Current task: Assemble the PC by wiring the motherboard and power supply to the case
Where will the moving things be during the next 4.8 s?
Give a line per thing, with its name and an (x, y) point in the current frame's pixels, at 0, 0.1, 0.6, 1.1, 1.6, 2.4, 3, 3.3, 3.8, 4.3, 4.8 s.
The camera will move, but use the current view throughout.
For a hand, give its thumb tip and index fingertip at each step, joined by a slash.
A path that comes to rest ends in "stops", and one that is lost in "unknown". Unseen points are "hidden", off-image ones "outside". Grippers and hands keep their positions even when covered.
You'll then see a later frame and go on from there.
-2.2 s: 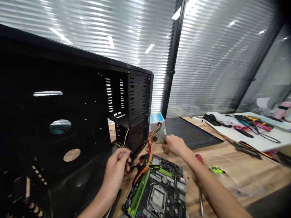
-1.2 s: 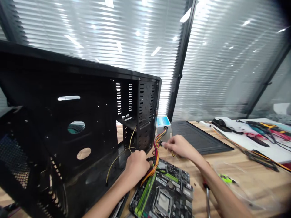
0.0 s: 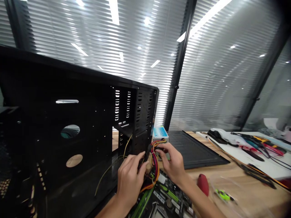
multicolored power supply cable bundle: (154, 156) (154, 155) (154, 156) (154, 158) (151, 161) (151, 162) (152, 163) (154, 164) (154, 168) stops
left hand: (145, 162)/(146, 153) (145, 162)/(146, 153) (144, 162)/(148, 154) (146, 163)/(152, 152) (145, 160)/(152, 152) (144, 160)/(148, 156) (141, 164)/(148, 155) (143, 166)/(148, 156) (140, 163)/(148, 156) (146, 160)/(149, 156) (145, 162)/(151, 158)
right hand: (159, 150)/(157, 148) (158, 151)/(155, 149) (158, 153)/(156, 153) (157, 156)/(153, 153) (153, 154)/(148, 151) (153, 155)/(149, 152) (155, 159)/(148, 152) (156, 158)/(149, 155) (153, 161)/(149, 156) (154, 157)/(148, 155) (156, 158)/(148, 156)

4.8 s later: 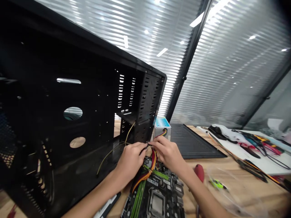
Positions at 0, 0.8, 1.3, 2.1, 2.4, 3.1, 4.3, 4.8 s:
multicolored power supply cable bundle: (154, 154) (153, 155) (153, 156) (153, 156) (153, 155) (152, 148) stops
left hand: (145, 149)/(151, 146) (144, 149)/(149, 146) (143, 151)/(149, 150) (144, 152)/(151, 149) (144, 149)/(149, 148) (146, 145)/(147, 141) (148, 153)/(152, 154) (147, 148)/(149, 146)
right hand: (156, 146)/(149, 144) (154, 147)/(149, 146) (155, 148)/(149, 146) (152, 149)/(149, 148) (154, 147)/(150, 146) (156, 142)/(153, 139) (159, 142)/(154, 140) (162, 138)/(161, 139)

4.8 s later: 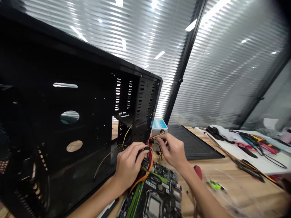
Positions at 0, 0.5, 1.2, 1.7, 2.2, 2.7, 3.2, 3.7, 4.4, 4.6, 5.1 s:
multicolored power supply cable bundle: (150, 150) (150, 151) (150, 153) (152, 154) (153, 150) (155, 152) (156, 152) (158, 153) (156, 154) (154, 154) (152, 156)
yellow and black CPU power cable: (159, 151) (159, 151) hidden hidden (159, 153) (161, 157) (161, 159) (163, 161) (164, 159) (165, 157) (165, 155)
left hand: (144, 151)/(146, 149) (143, 152)/(146, 147) (142, 151)/(145, 147) (156, 167)/(148, 153) (148, 160)/(149, 161) (150, 160)/(152, 156) (151, 161)/(155, 158) (154, 162)/(155, 156) (154, 173)/(155, 156) (153, 169)/(153, 153) (151, 164)/(150, 150)
right hand: (159, 140)/(158, 141) (164, 135)/(164, 137) (151, 144)/(150, 141) (155, 147)/(153, 146) (162, 155)/(157, 152) (165, 158)/(161, 160) (163, 163)/(159, 162) (162, 166)/(160, 164) (163, 159)/(161, 157) (164, 159)/(163, 155) (167, 162)/(167, 162)

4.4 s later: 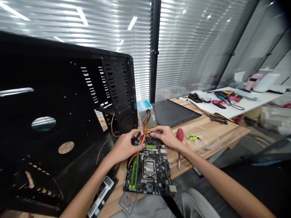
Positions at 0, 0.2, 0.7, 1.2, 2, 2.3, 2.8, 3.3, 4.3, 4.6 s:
multicolored power supply cable bundle: (145, 131) (142, 132) (141, 134) stops
yellow and black CPU power cable: (152, 133) (152, 131) (153, 130) (153, 130) (153, 129) (155, 129) (160, 124) (158, 126) (156, 142) (156, 141)
left hand: (144, 146)/(144, 133) (143, 144)/(142, 132) (141, 140)/(139, 130) (133, 130)/(138, 131) (129, 123)/(135, 141) (127, 123)/(133, 137) (124, 123)/(132, 136) (126, 123)/(132, 136) (129, 125)/(136, 137) (129, 125)/(136, 138)
right hand: (151, 134)/(150, 133) (153, 133)/(152, 130) (155, 134)/(155, 134) (156, 132)/(156, 131) (156, 132)/(155, 132) (156, 132)/(156, 132) (168, 125)/(161, 121) (170, 129)/(168, 121) (162, 155)/(159, 143) (166, 150)/(162, 140)

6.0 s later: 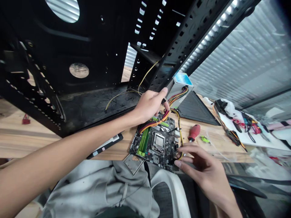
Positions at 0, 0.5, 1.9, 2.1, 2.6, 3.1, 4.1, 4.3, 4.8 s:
multicolored power supply cable bundle: (167, 111) (167, 111) (170, 109) (168, 108) (170, 108) (170, 108) (167, 104) (166, 103) (163, 100)
yellow and black CPU power cable: (180, 131) (180, 132) (183, 135) (188, 130) (178, 133) (181, 134) (178, 131) (181, 129) (177, 125)
left hand: (169, 86)/(169, 110) (168, 87)/(169, 110) (172, 117)/(166, 115) (170, 117)/(165, 114) (171, 116)/(163, 116) (171, 116)/(164, 116) (164, 113)/(161, 111) (162, 110)/(160, 108) (161, 106)/(157, 105)
right hand: (178, 162)/(179, 152) (178, 163)/(178, 154) (177, 165)/(180, 163) (187, 159)/(191, 153) (182, 158)/(180, 153) (181, 161)/(182, 157) (180, 160)/(182, 160) (184, 153)/(185, 152) (179, 144)/(179, 144)

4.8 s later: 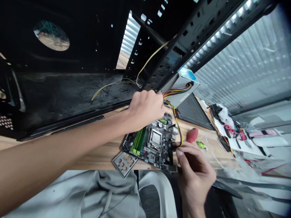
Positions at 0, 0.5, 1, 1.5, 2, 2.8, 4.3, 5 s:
multicolored power supply cable bundle: (165, 97) (166, 100) (167, 102) (167, 103) (167, 101) (166, 101) (169, 103) (169, 102)
yellow and black CPU power cable: (179, 128) (175, 134) (175, 135) (176, 135) (173, 137) (175, 132) (175, 137) (176, 137)
right hand: (178, 151)/(178, 151) (175, 165)/(174, 161) (175, 168)/(176, 164) (174, 168)/(177, 168) (176, 167)/(176, 173) (178, 163)/(177, 161) (171, 170)/(174, 177) (171, 170)/(178, 182)

